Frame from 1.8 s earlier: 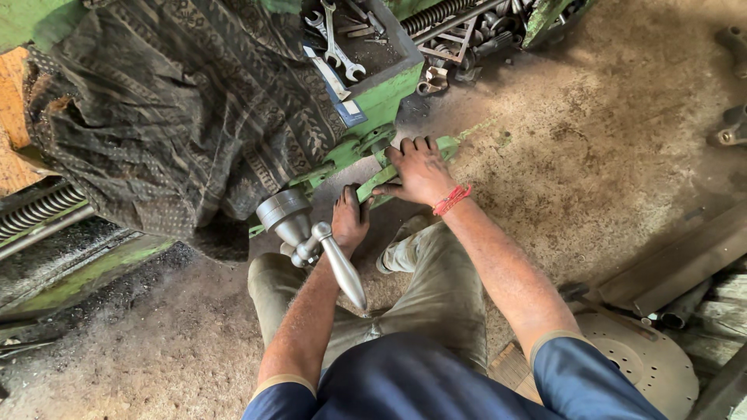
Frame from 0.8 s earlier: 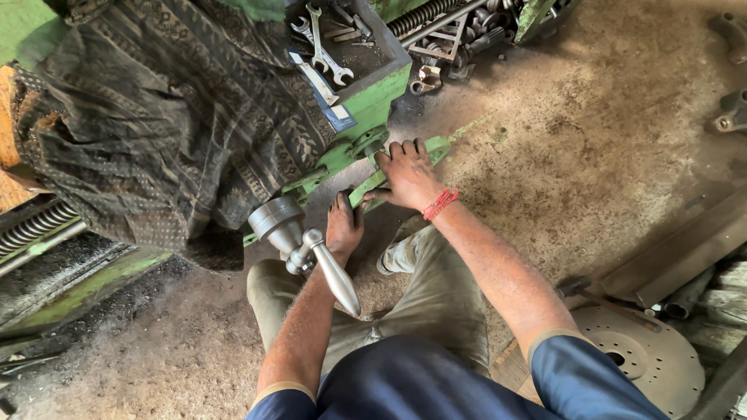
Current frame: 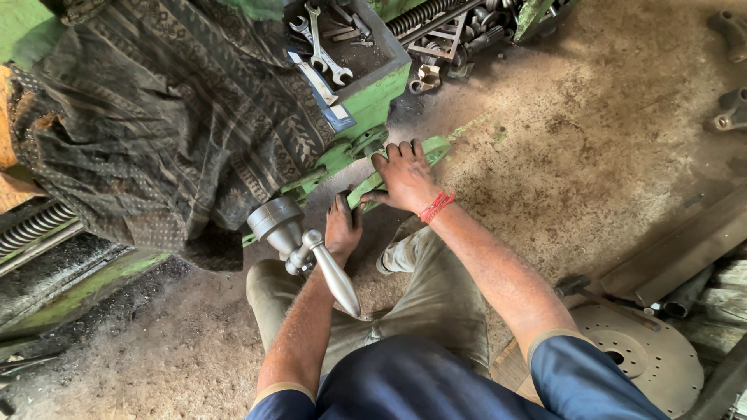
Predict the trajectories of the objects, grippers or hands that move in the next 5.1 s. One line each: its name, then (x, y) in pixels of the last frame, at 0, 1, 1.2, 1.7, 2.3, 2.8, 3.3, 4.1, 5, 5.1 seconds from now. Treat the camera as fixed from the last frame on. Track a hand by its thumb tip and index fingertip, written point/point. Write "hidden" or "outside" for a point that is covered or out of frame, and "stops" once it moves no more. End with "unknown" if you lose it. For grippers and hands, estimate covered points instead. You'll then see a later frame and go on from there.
right hand: (367, 204)/(382, 160) (365, 205)/(378, 161) (364, 206)/(379, 164) (362, 206)/(378, 164) (362, 205)/(374, 163) (361, 206)/(375, 163) (365, 206)/(372, 164) (359, 207)/(373, 170) stops

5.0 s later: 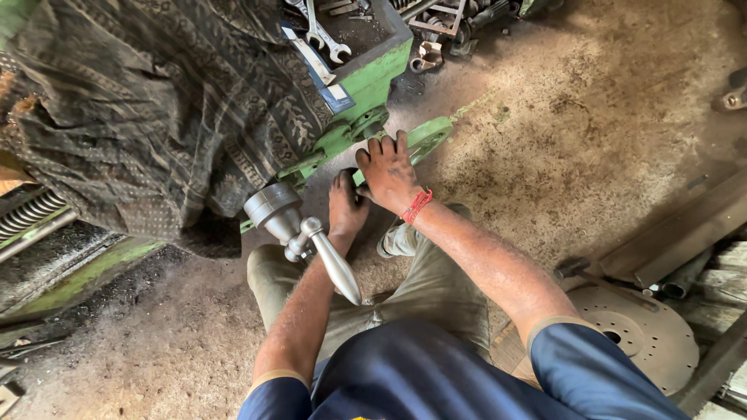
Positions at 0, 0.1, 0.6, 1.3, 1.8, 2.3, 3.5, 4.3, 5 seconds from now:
left hand: (362, 191)/(355, 171) (361, 190)/(355, 171) (365, 194)/(352, 174) (363, 181)/(349, 168) (365, 189)/(349, 168) (358, 191)/(348, 177) (356, 192)/(346, 179) stops
right hand: (360, 194)/(366, 156) (360, 194)/(365, 155) (372, 180)/(382, 147) (368, 171)/(381, 134) (377, 175)/(391, 135) (366, 186)/(378, 146) (362, 189)/(379, 149) (360, 190)/(375, 152) (360, 193)/(373, 152)

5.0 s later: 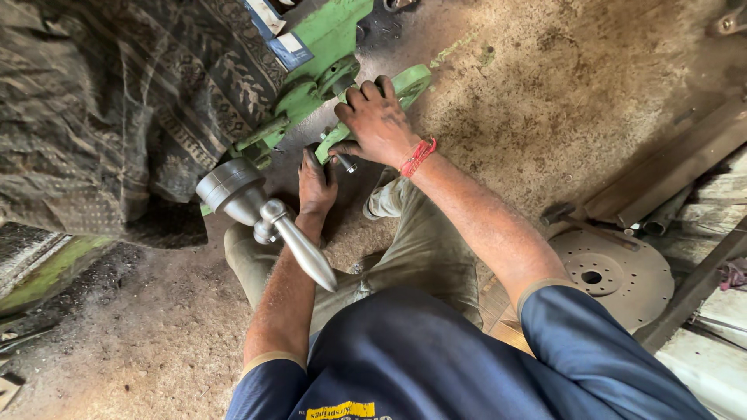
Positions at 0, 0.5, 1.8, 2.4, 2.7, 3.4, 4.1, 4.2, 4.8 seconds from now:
left hand: (332, 160)/(317, 146) (333, 160)/(322, 147) (331, 163)/(318, 143) (333, 165)/(310, 144) (334, 164)/(308, 144) (332, 167)/(308, 146) (336, 181)/(324, 147) (345, 176)/(326, 145) (338, 152)/(342, 142)
right hand: (335, 160)/(346, 112) (335, 159)/(348, 115) (333, 162)/(346, 119) (332, 162)/(347, 120) (331, 162)/(348, 120) (331, 163)/(343, 122) (340, 143)/(340, 125) (342, 139)/(339, 125) (335, 145)/(335, 124)

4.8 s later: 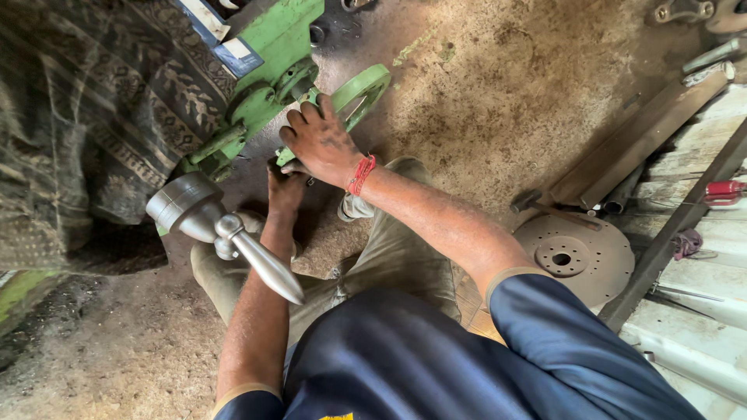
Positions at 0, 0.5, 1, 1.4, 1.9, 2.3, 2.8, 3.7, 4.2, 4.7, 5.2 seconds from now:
left hand: (302, 159)/(305, 148) (306, 169)/(298, 151) (307, 164)/(299, 149) (300, 171)/(311, 158) (306, 172)/(305, 158) (307, 168)/(286, 155) (308, 173)/(286, 156) stops
right hand: (294, 153)/(292, 132) (304, 150)/(313, 103) (307, 142)/(319, 92) (305, 146)/(320, 96) (305, 149)/(320, 99) (306, 150)/(321, 99) (309, 155)/(324, 102) (304, 155)/(323, 103) (303, 157)/(319, 102) (301, 159)/(316, 104) (300, 160)/(314, 107)

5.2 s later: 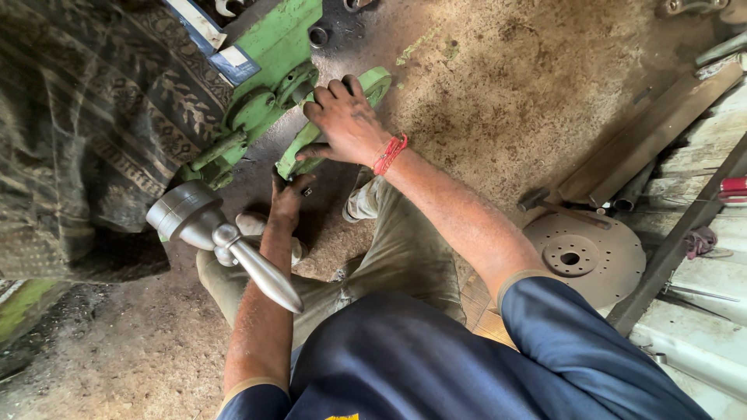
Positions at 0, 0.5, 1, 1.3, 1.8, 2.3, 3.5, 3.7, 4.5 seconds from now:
left hand: (312, 178)/(289, 158) (311, 177)/(290, 159) (314, 178)/(288, 158) (312, 179)/(290, 160) (313, 180)/(291, 160) (311, 181)/(295, 163) (289, 169)/(292, 147) (301, 166)/(263, 148) (309, 155)/(294, 147)
right hand: (303, 163)/(316, 110) (301, 163)/(316, 112) (299, 166)/(316, 114) (299, 166)/(312, 112) (297, 166)/(312, 116) (291, 168)/(303, 120) (282, 169)/(296, 122) (278, 167)/(293, 117) (285, 168)/(295, 127)

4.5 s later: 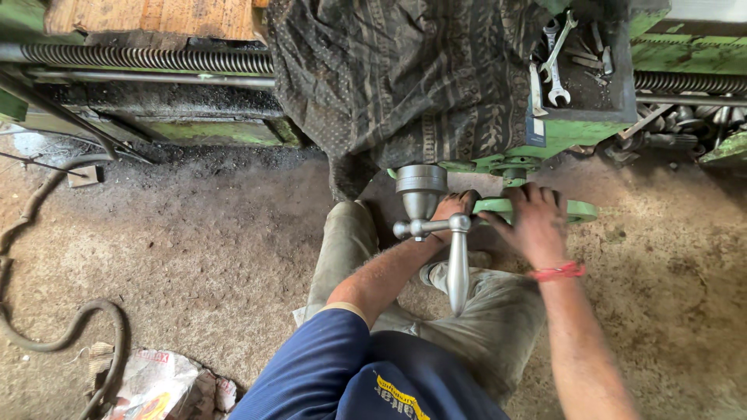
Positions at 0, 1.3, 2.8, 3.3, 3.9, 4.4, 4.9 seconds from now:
green lathe handwheel: (531, 210) (520, 215) (516, 221) stops
left hand: (481, 216)/(475, 201) (466, 224)/(460, 207) (460, 224)/(455, 212) (459, 224)/(454, 211) (459, 225)/(453, 212) (457, 225)/(451, 209) (453, 226)/(446, 208)
right hand: (481, 216)/(511, 197) (505, 225)/(540, 199) (489, 230)/(527, 210) (485, 230)/(526, 210) (482, 229)/(523, 210) stops

